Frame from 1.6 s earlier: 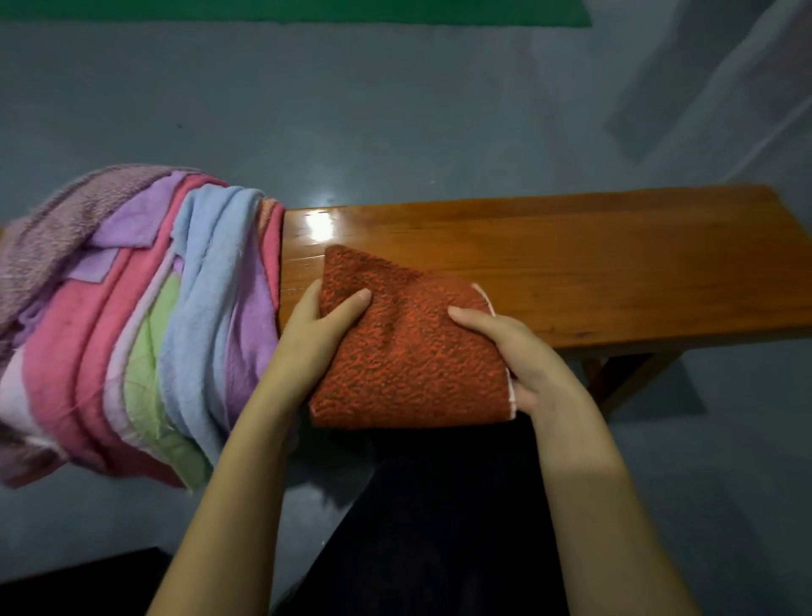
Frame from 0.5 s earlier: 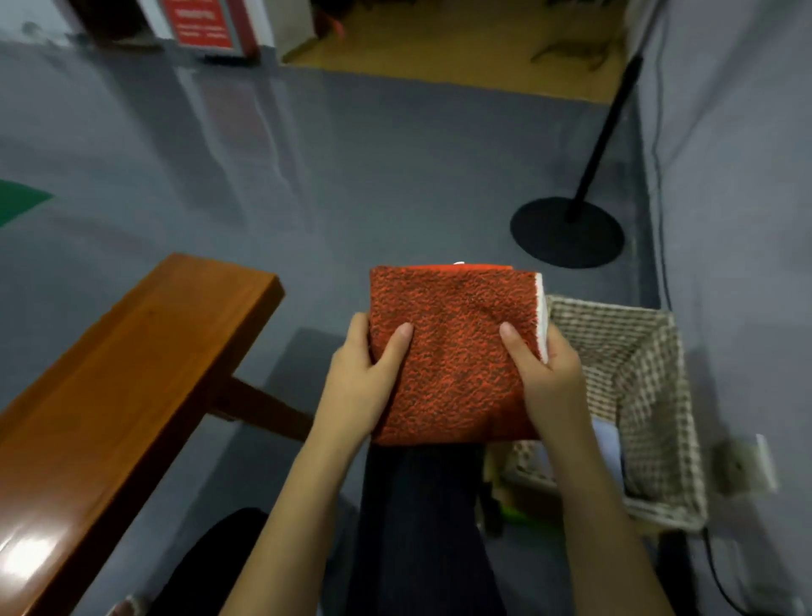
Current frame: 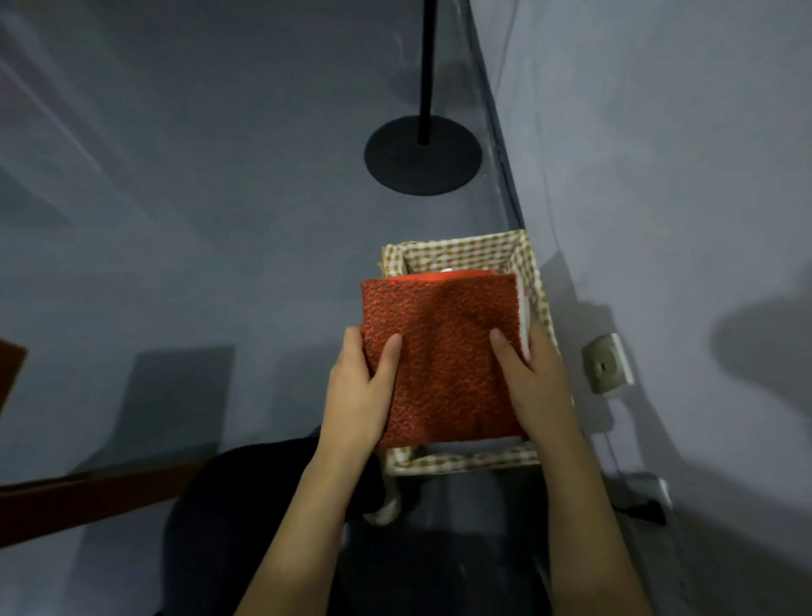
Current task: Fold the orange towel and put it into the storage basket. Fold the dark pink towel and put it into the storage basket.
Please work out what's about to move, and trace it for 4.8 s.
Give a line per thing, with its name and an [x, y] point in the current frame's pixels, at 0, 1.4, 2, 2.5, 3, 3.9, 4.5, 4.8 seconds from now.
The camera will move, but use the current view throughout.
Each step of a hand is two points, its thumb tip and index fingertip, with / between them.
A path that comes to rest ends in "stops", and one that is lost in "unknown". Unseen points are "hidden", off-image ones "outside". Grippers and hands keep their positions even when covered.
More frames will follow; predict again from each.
orange towel: [444, 358] [465, 397] [463, 402] [484, 388] [484, 388] hidden hidden hidden
left hand: [396, 336]/[384, 344] [444, 373]/[421, 369] [445, 398]/[439, 395] [369, 376]/[357, 386] outside unknown
right hand: [491, 327]/[498, 297] [503, 376]/[504, 364] [501, 385]/[500, 379] [405, 350]/[407, 345] outside unknown

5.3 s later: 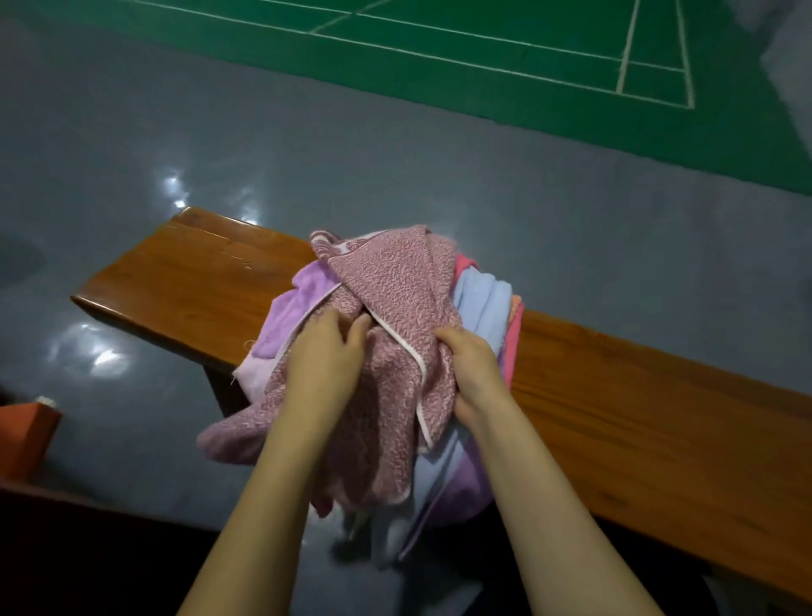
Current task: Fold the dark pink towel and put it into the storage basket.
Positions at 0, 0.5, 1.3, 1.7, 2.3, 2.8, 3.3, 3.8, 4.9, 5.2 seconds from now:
dark pink speckled towel: [381, 349] [407, 361] [628, 515] [689, 547] [665, 536] outside [806, 537] outside outside outside
left hand: [365, 312]/[355, 334] [500, 279]/[495, 299] [697, 452]/[716, 409] [607, 455]/[603, 440] [550, 460]/[541, 444] [713, 432]/[717, 419] [684, 508]/[686, 500] [712, 506]/[697, 524] [740, 561]/[724, 594] [755, 492]/[742, 520]
right hand: [430, 332]/[417, 326] [500, 313]/[506, 313] [697, 446]/[667, 434] [742, 498]/[716, 494] [764, 511]/[715, 500] [808, 520]/[759, 498] [782, 520]/[789, 497] [704, 533]/[730, 547] outside [753, 567]/[763, 505]

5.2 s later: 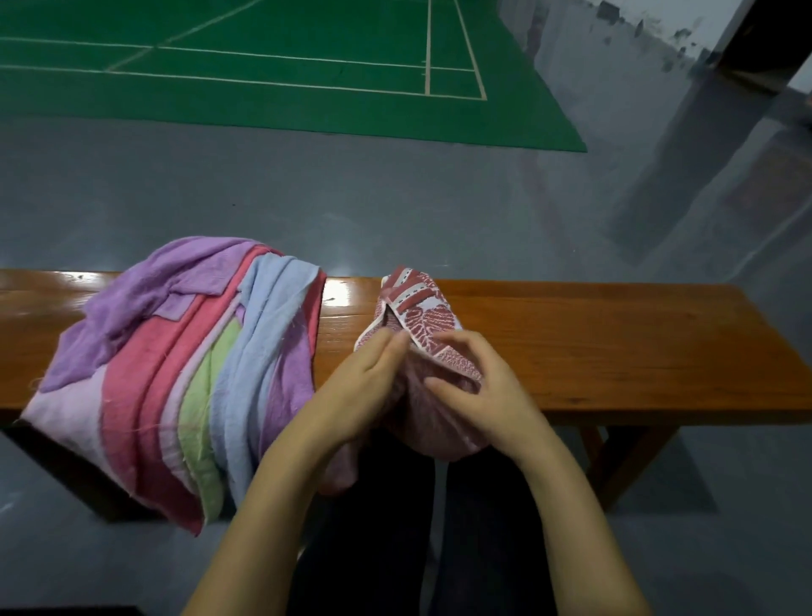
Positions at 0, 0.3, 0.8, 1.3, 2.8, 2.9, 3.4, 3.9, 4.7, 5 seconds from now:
dark pink speckled towel: [425, 368] [415, 388] [398, 394] [429, 387] [414, 416] [419, 425] [437, 427] [408, 416] [401, 424] [417, 427]
left hand: [407, 330]/[414, 354] [407, 373]/[385, 383] [323, 342]/[302, 380] [451, 366]/[437, 376] [415, 378]/[405, 321] [431, 383]/[444, 357] [444, 374]/[451, 349] [378, 361]/[371, 370] [348, 354]/[347, 351] [408, 370]/[419, 348]
right hand: [423, 380]/[426, 341] [436, 366]/[441, 366] [478, 352]/[471, 360] [435, 364]/[427, 370] [427, 372]/[428, 373] [422, 374]/[414, 372] [447, 378]/[446, 375] [471, 399]/[489, 406] [471, 385]/[482, 394] [419, 362]/[420, 359]

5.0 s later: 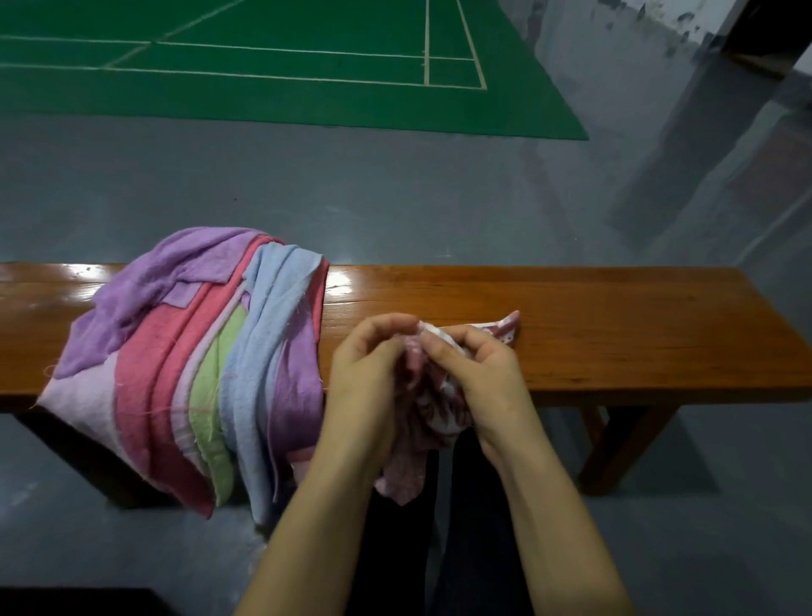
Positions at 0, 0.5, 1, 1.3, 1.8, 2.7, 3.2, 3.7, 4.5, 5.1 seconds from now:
dark pink speckled towel: [419, 400] [425, 400] [441, 405] [451, 408] [456, 417] [424, 413] [418, 411] [425, 398] [428, 260] [477, 161]
left hand: [409, 346]/[419, 324] [417, 346]/[419, 308] [432, 357]/[431, 352] [451, 332]/[449, 335] [466, 344]/[439, 361] [348, 364]/[328, 374] [307, 333]/[310, 314] [308, 322]/[297, 316] outside [263, 83]/[281, 111]
right hand: [420, 338]/[420, 336] [440, 343]/[435, 330] [461, 342]/[450, 333] [468, 343]/[453, 333] [461, 357]/[447, 347] [585, 357]/[570, 354] [586, 358]/[573, 356] [603, 339]/[588, 336] outside/[804, 55] [728, 102]/[701, 118]

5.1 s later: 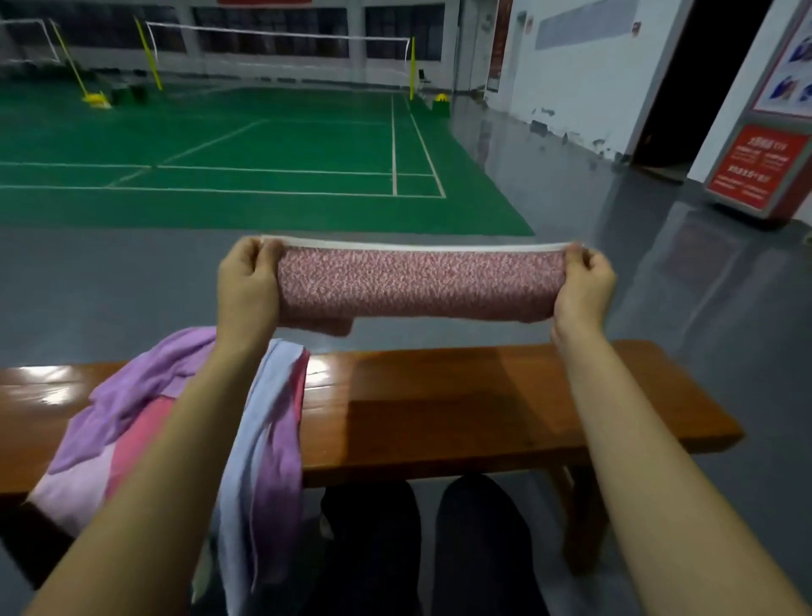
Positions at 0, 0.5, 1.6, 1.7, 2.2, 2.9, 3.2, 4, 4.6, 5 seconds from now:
dark pink speckled towel: [419, 282] [420, 435] [416, 427] [417, 425] [393, 429] [425, 457] [433, 450] [434, 444] [431, 399] [403, 421]
left hand: [273, 241]/[285, 258] [335, 418]/[327, 425] [341, 390]/[322, 390] [345, 392]/[330, 396] [349, 383]/[350, 380] [390, 415]/[400, 410] [362, 467]/[380, 443] [367, 456]/[353, 451] [356, 313]/[362, 321] [347, 291]/[350, 302]
right hand: [575, 241]/[562, 250] [529, 417]/[528, 413] [357, 402]/[367, 417] [356, 405]/[364, 419] [373, 396]/[370, 396] [392, 416]/[387, 403] [422, 397]/[424, 396] [458, 375]/[457, 376] [511, 295]/[508, 309] [471, 291]/[468, 304]

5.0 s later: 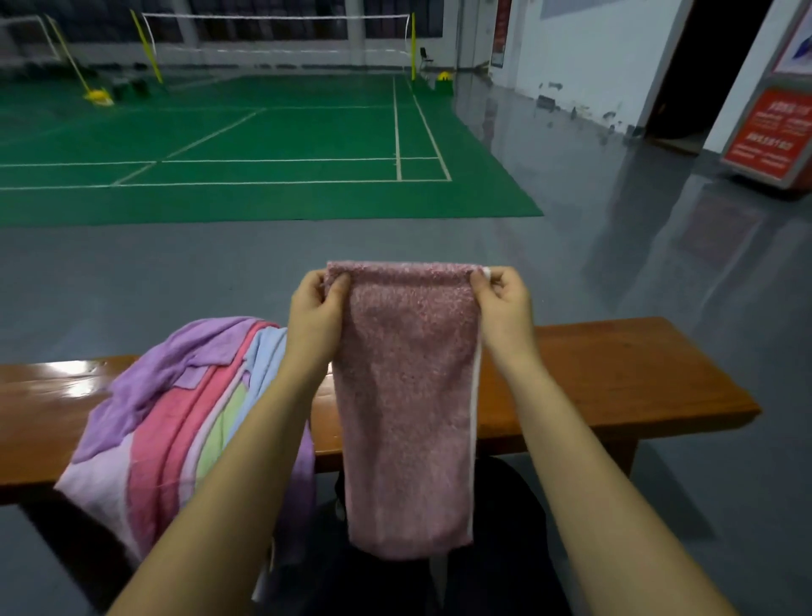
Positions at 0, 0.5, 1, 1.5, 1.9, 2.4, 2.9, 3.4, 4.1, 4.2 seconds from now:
dark pink speckled towel: [409, 400] [405, 378] [402, 417] [396, 390] [390, 398] [392, 406] [404, 403] [557, 428] outside outside
left hand: [347, 272]/[351, 283] [359, 367]/[360, 374] [361, 393]/[365, 415] [358, 383]/[358, 375] [353, 388]/[349, 397] [364, 392]/[333, 399] [372, 377]/[373, 372] [520, 370]/[522, 376] outside outside
right hand: [474, 267]/[471, 281] [472, 361]/[469, 365] [442, 423]/[440, 415] [429, 368]/[430, 377] [422, 372]/[427, 379] [413, 404]/[428, 402] [434, 381]/[441, 376] [608, 413]/[614, 405] outside outside

